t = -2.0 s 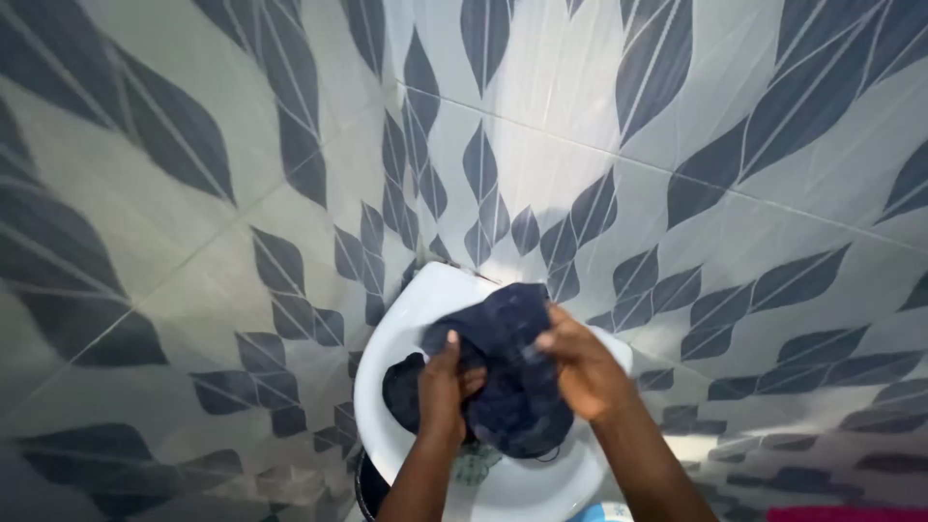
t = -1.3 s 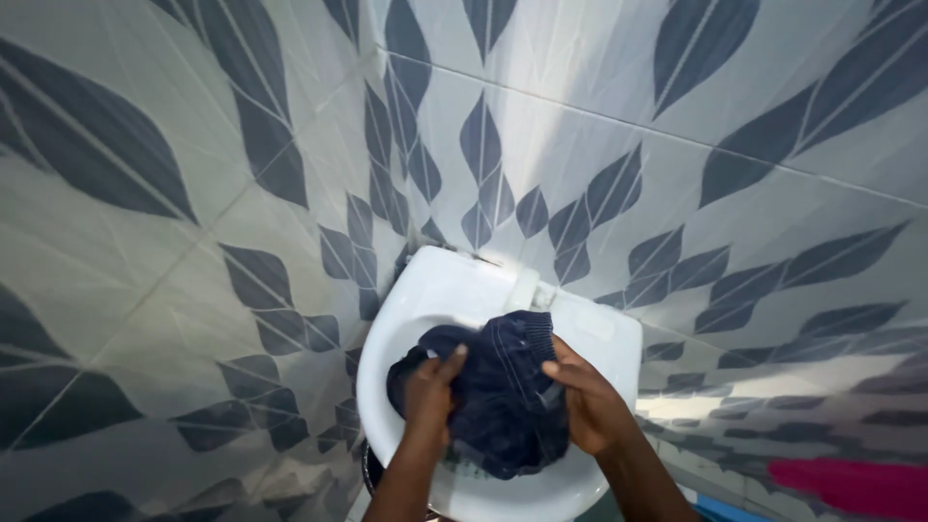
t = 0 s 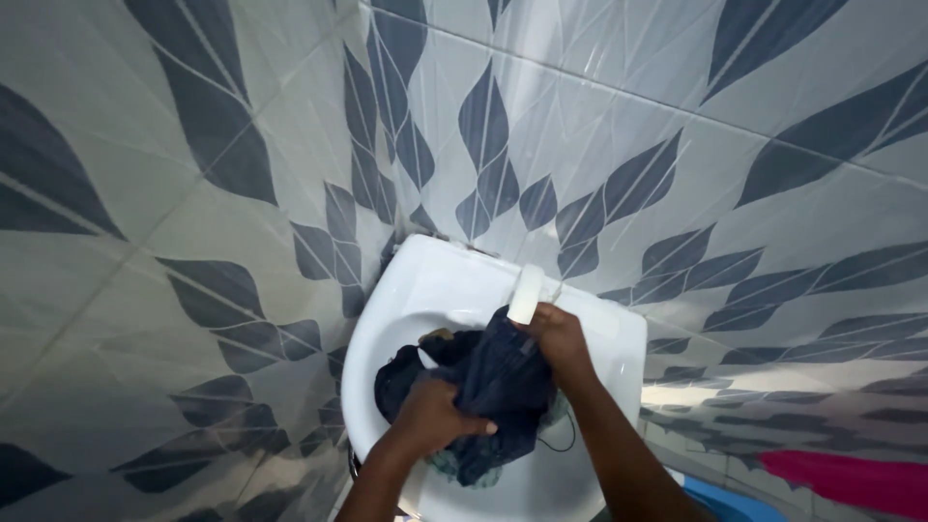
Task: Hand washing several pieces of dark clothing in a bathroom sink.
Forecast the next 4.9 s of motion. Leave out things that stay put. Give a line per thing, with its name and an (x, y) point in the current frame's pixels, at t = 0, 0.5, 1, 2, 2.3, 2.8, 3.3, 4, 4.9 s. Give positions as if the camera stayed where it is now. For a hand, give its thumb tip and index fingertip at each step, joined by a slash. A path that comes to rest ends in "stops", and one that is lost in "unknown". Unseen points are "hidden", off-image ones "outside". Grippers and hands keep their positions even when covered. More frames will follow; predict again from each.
navy blue garment: (500, 391) (517, 373) (539, 369) (467, 372) (478, 375) (446, 390) (473, 398) (487, 389) (477, 375)
white soap bar: (594, 325) hidden hidden (544, 385) (539, 382) (592, 351) (490, 328) hidden hidden
left hand: (486, 440)/(470, 409) (495, 341)/(494, 340) (512, 324)/(502, 338) (417, 320)/(430, 326) (446, 336)/(449, 337) (440, 366)/(453, 361) (456, 348)/(479, 349) (492, 371)/(481, 360) (442, 347)/(447, 343)
right hand: (518, 321)/(517, 309) (554, 315)/(548, 298) (585, 336)/(576, 303) (535, 411)/(555, 403) (534, 398)/(542, 389) (573, 362)/(578, 338) (490, 343)/(470, 337) (532, 360)/(521, 343) (535, 359)/(528, 348)

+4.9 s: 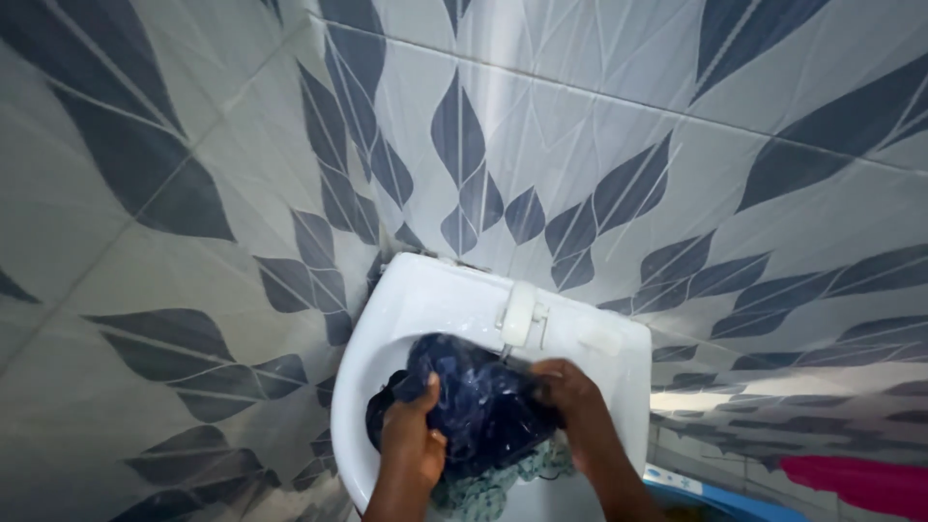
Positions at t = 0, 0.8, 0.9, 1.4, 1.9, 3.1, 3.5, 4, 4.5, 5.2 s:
navy blue garment: (478, 406) (480, 406) (467, 410) (470, 423) (481, 397) (476, 395) (474, 410) (425, 386) (436, 394) (450, 406)
left hand: (438, 377)/(445, 371) (455, 393)/(473, 385) (454, 395)/(474, 385) (436, 384)/(458, 380) (465, 395)/(479, 395) (490, 407)/(490, 397) (452, 386)/(447, 360) (422, 381)/(437, 384) (382, 392)/(392, 384) (438, 420)/(453, 421)
right hand: (540, 386)/(533, 372) (463, 394)/(463, 388) (458, 398)/(460, 391) (486, 368)/(480, 364) (473, 388)/(474, 390) (462, 404)/(466, 397) (539, 358)/(527, 348) (477, 373)/(456, 373) (478, 398)/(479, 388) (455, 370)/(454, 372)

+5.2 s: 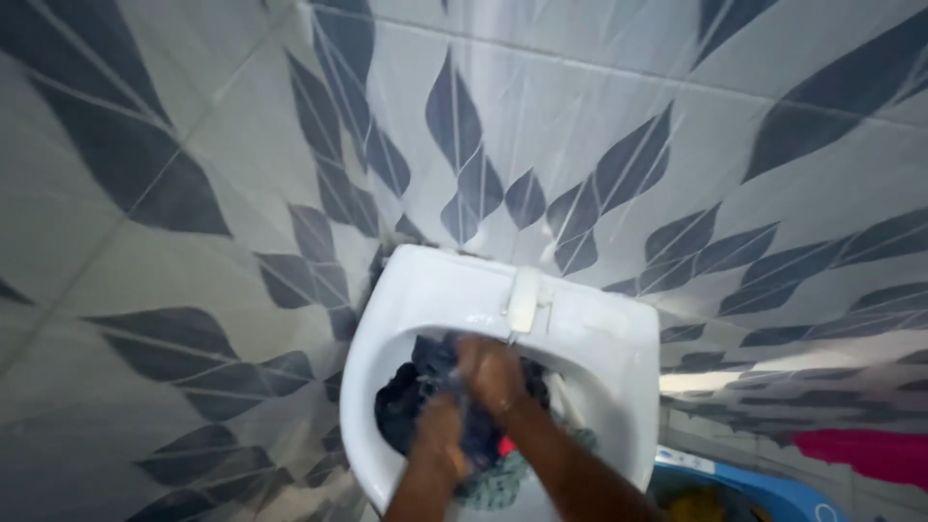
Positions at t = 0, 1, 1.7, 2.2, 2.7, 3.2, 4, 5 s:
navy blue garment: (461, 399) (487, 385) (433, 386) (471, 430) (475, 410) (472, 412) (526, 385) (553, 413)
left hand: (450, 413)/(464, 413) (500, 412)/(465, 405) (427, 354)/(444, 364) (430, 374)/(450, 375) (427, 391)/(430, 382) (452, 395)/(449, 393) (556, 480)/(514, 363) (578, 463)/(579, 430)
right hand: (464, 362)/(463, 365) (560, 305)/(566, 291) (389, 455)/(399, 420) (460, 333)/(464, 345) (528, 385)/(528, 362) (458, 374)/(478, 361) (574, 262)/(542, 274) (519, 365)/(511, 295)

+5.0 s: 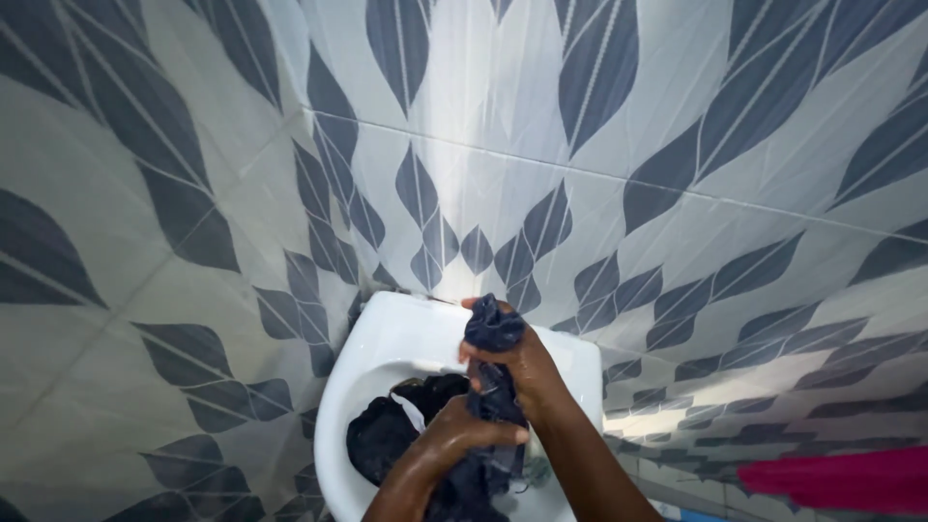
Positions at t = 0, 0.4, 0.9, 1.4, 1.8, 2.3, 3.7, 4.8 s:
navy blue garment: (493, 391) (488, 364) (508, 409) (494, 400) (481, 422) (384, 310) (479, 279) (625, 468)
left hand: (510, 425)/(514, 407) (513, 418)/(470, 349) (508, 418)/(539, 411) (524, 406)/(507, 378) (492, 381)/(471, 372) (436, 331)/(420, 330) (511, 359)/(505, 349) (665, 451)/(688, 453)
right hand: (466, 353)/(462, 305) (487, 339)/(511, 291) (588, 331)/(531, 307) (458, 301)/(474, 338) (459, 301)/(455, 326) (415, 433)/(460, 369) (493, 424)/(475, 414) outside/(659, 495)

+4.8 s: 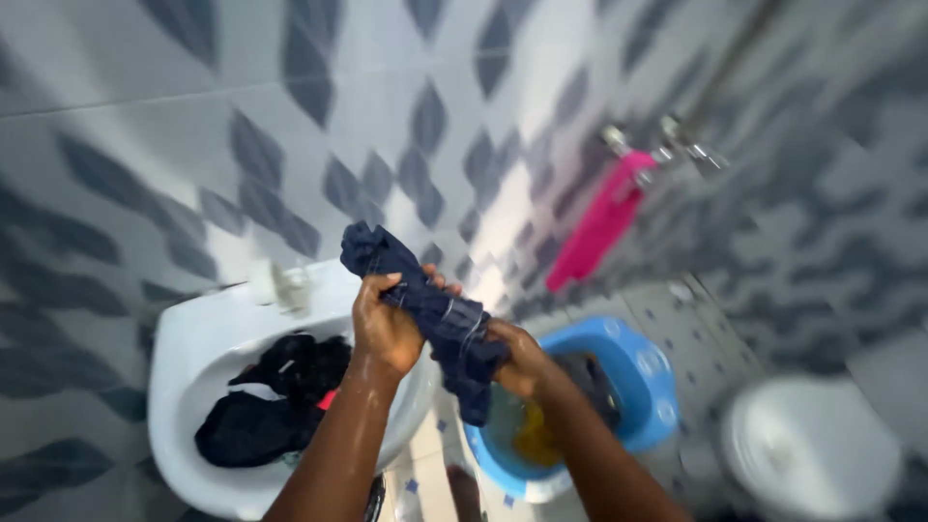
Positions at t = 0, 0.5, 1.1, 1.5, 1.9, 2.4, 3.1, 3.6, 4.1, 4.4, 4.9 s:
navy blue garment: (435, 316) (580, 410) outside outside outside hidden hidden hidden hidden hidden hidden
black shorts: (302, 367) (302, 367) (302, 367) (302, 367) (302, 367) (325, 373) (285, 318) (266, 305) (278, 372) (303, 386) (210, 345)
left hand: (403, 277)/(425, 268) (599, 357)/(588, 368) (687, 452)/(669, 460) (684, 437)/(667, 446) (619, 392)/(612, 397) (336, 385)/(336, 380) (320, 347)/(295, 331) (195, 298)/(177, 315) (183, 333)/(148, 320) (217, 410)/(159, 379) (61, 418)/(33, 404)
right hand: (494, 306)/(462, 316) (586, 450)/(589, 409) outside outside (681, 443)/(672, 442) (395, 370)/(385, 364) (319, 261)/(309, 255) (332, 202)/(339, 190) (292, 277)/(317, 280) (302, 290)/(297, 261) (290, 253)/(294, 228)

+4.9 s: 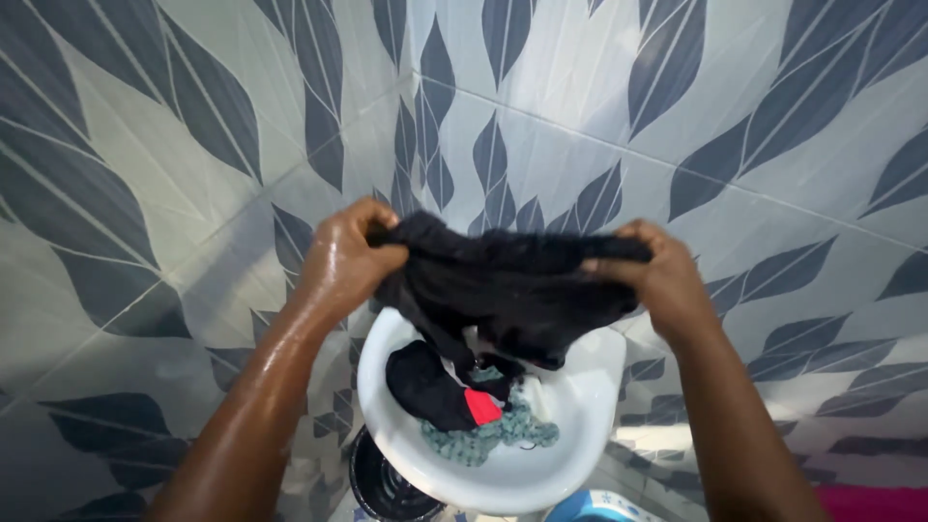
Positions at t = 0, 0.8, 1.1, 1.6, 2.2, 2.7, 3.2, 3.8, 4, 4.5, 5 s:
black shorts: (508, 290) (460, 385) (454, 393) (448, 398) (445, 396) (478, 358) (484, 372) (494, 391) (498, 384) (477, 372) (483, 374)
left hand: (395, 255)/(393, 236) (454, 384)/(465, 386) (460, 379)/(471, 381) (429, 397)/(444, 396) (441, 363)/(459, 362) (443, 387)/(468, 365) (451, 395)/(452, 373) (493, 415)/(492, 412) (480, 412)/(483, 405) (457, 368)/(456, 358) (472, 405)/(478, 385)
right hand: (588, 274)/(604, 260) (454, 413)/(482, 388) (496, 375)/(491, 387) (467, 391)/(475, 393) (486, 409)/(472, 378) (538, 355)/(539, 352) (535, 361)/(540, 352) (547, 376)/(534, 374) (540, 366)/(517, 349) (513, 387)/(505, 387) (527, 356)/(512, 356)

